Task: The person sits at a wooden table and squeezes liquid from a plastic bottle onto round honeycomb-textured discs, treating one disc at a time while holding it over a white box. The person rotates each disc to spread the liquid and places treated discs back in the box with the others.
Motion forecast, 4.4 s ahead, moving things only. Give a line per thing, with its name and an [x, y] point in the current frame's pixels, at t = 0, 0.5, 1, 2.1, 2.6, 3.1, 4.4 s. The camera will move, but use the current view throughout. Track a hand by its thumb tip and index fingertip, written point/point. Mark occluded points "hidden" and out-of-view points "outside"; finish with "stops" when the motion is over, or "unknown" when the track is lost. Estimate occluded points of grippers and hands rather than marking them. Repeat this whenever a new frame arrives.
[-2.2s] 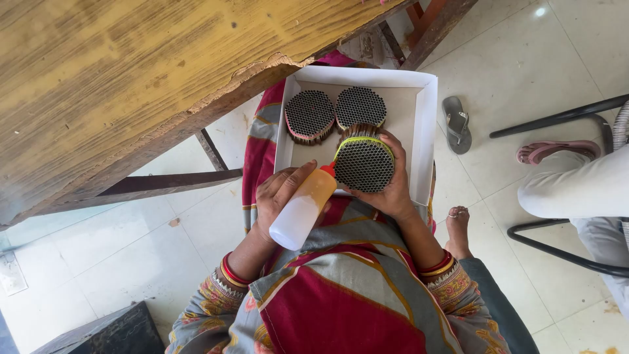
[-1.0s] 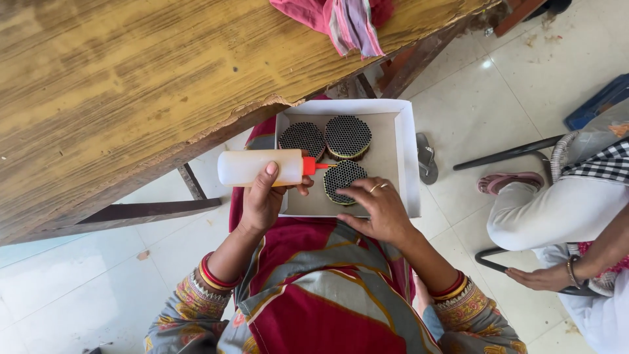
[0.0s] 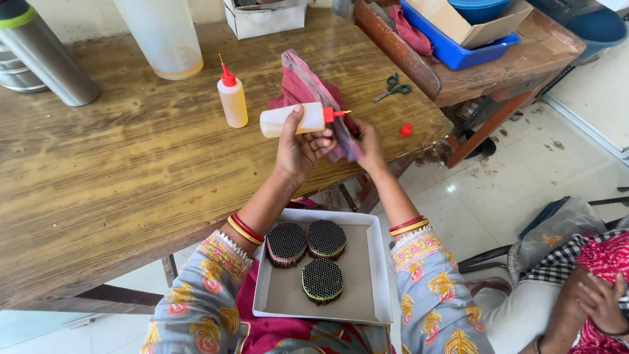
plastic squeeze bottle with red nozzle: [296, 120] [295, 118] [290, 125] [239, 249] [261, 270] [287, 297] [306, 298]
honeycomb disc with lime-green band: [322, 279] [322, 279] [322, 279] [322, 279] [343, 254] stops
pink cloth with striped border: [314, 98] [322, 93] [324, 99] [295, 162] stops
left hand: [294, 107]/[324, 121] [296, 107]/[321, 119] [288, 115]/[317, 126] [228, 245]/[272, 237] [264, 267]/[289, 255] [308, 288]/[298, 262] [323, 292]/[309, 260]
right hand: [344, 133]/[339, 122] [339, 118]/[338, 112] [341, 117]/[338, 110] [331, 286]/[345, 240] [323, 275]/[359, 236] [328, 269]/[363, 236] [331, 269]/[365, 235]

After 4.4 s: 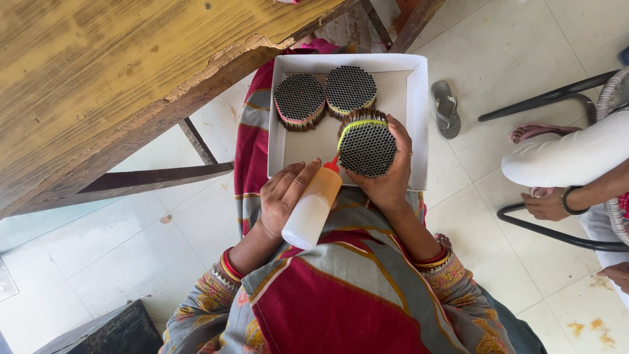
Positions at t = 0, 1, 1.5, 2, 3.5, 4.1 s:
plastic squeeze bottle with red nozzle: [313, 206] [317, 206] [318, 201] [319, 202] [285, 190] [276, 160]
honeycomb disc with lime-green band: [367, 147] [365, 147] [363, 147] [365, 145] [381, 139] [405, 121]
left hand: [334, 197]/[315, 161] [333, 194]/[322, 162] [337, 192]/[322, 157] [339, 194]/[323, 159] [315, 185]/[306, 151] [291, 160]/[309, 135]
right hand: [345, 166]/[393, 123] [345, 166]/[390, 124] [343, 166]/[387, 124] [346, 164]/[391, 123] [349, 157]/[410, 114] [364, 133]/[448, 104]

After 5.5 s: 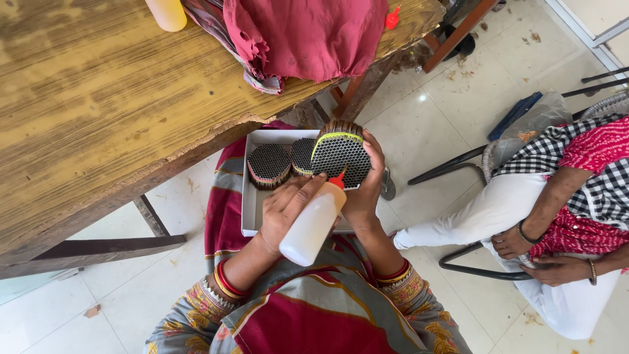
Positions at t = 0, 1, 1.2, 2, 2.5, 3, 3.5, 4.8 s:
plastic squeeze bottle with red nozzle: [313, 222] [261, 202] [257, 200] [253, 200] [250, 201] [280, 204] [326, 203] [229, 226]
honeycomb disc with lime-green band: [341, 158] [357, 156] [359, 153] [365, 147] [371, 147] [366, 148] [356, 152] hidden
left hand: [336, 213]/[322, 175] [280, 198]/[281, 168] [275, 196]/[281, 169] [269, 196]/[278, 173] [265, 195]/[275, 173] [308, 201]/[302, 169] [356, 199]/[346, 175] [241, 220]/[249, 199]
right hand: [319, 175]/[367, 145] [327, 171]/[387, 142] [329, 169]/[390, 140] [334, 163]/[397, 135] [338, 163]/[401, 136] [333, 162]/[396, 136] [331, 172]/[385, 140] [301, 173]/[318, 130]

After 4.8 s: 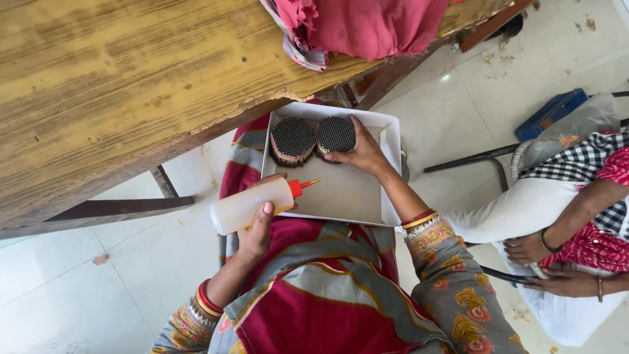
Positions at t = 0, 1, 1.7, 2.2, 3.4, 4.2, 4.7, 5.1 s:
plastic squeeze bottle with red nozzle: [255, 206] [286, 174] [328, 222] [312, 218] [324, 221] [321, 226] stops
honeycomb disc with yellow band: [336, 136] [339, 176] [338, 175] [318, 176] [333, 168] stops
left hand: [269, 203]/[276, 179] [294, 174]/[309, 150] [347, 221]/[345, 186] [330, 209]/[332, 191] [344, 219]/[339, 183] [341, 223]/[336, 185] stops
right hand: [330, 156]/[355, 111] [327, 207]/[352, 146] [331, 196]/[350, 150] [321, 206]/[337, 148] [327, 192]/[350, 142] [327, 195]/[352, 142] stops

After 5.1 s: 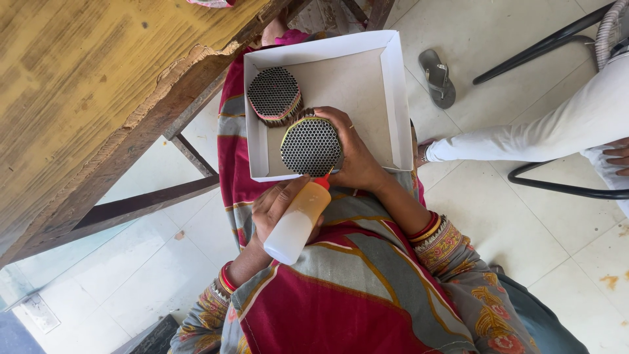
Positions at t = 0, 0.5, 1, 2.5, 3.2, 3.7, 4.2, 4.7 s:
plastic squeeze bottle with red nozzle: [297, 222] [304, 212] [304, 213] hidden [298, 209] stops
right hand: [318, 178]/[318, 112] [311, 177]/[311, 119] [309, 179]/[311, 118] [308, 188]/[309, 113] [311, 172]/[317, 105] stops

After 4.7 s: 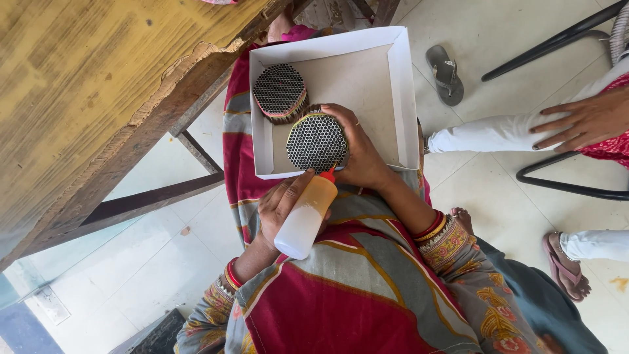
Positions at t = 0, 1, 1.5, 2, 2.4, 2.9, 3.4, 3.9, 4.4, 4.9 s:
plastic squeeze bottle with red nozzle: [306, 216] [303, 220] [304, 220] [309, 213] [279, 209] [301, 211] stops
left hand: [329, 207]/[308, 172] [327, 210]/[306, 176] [327, 208]/[306, 173] [331, 204]/[311, 167] [304, 204]/[290, 166] [324, 200]/[313, 182] [325, 203]/[309, 178] [326, 203]/[309, 177] [326, 202]/[307, 173] [325, 201]/[306, 170]
right hand: [317, 173]/[325, 108] [314, 175]/[328, 104] [317, 174]/[328, 103] [316, 175]/[325, 109] [320, 175]/[333, 100] [317, 183]/[319, 119] [316, 183]/[318, 117] [316, 182]/[320, 116] [316, 179]/[323, 112] [317, 177]/[326, 109]

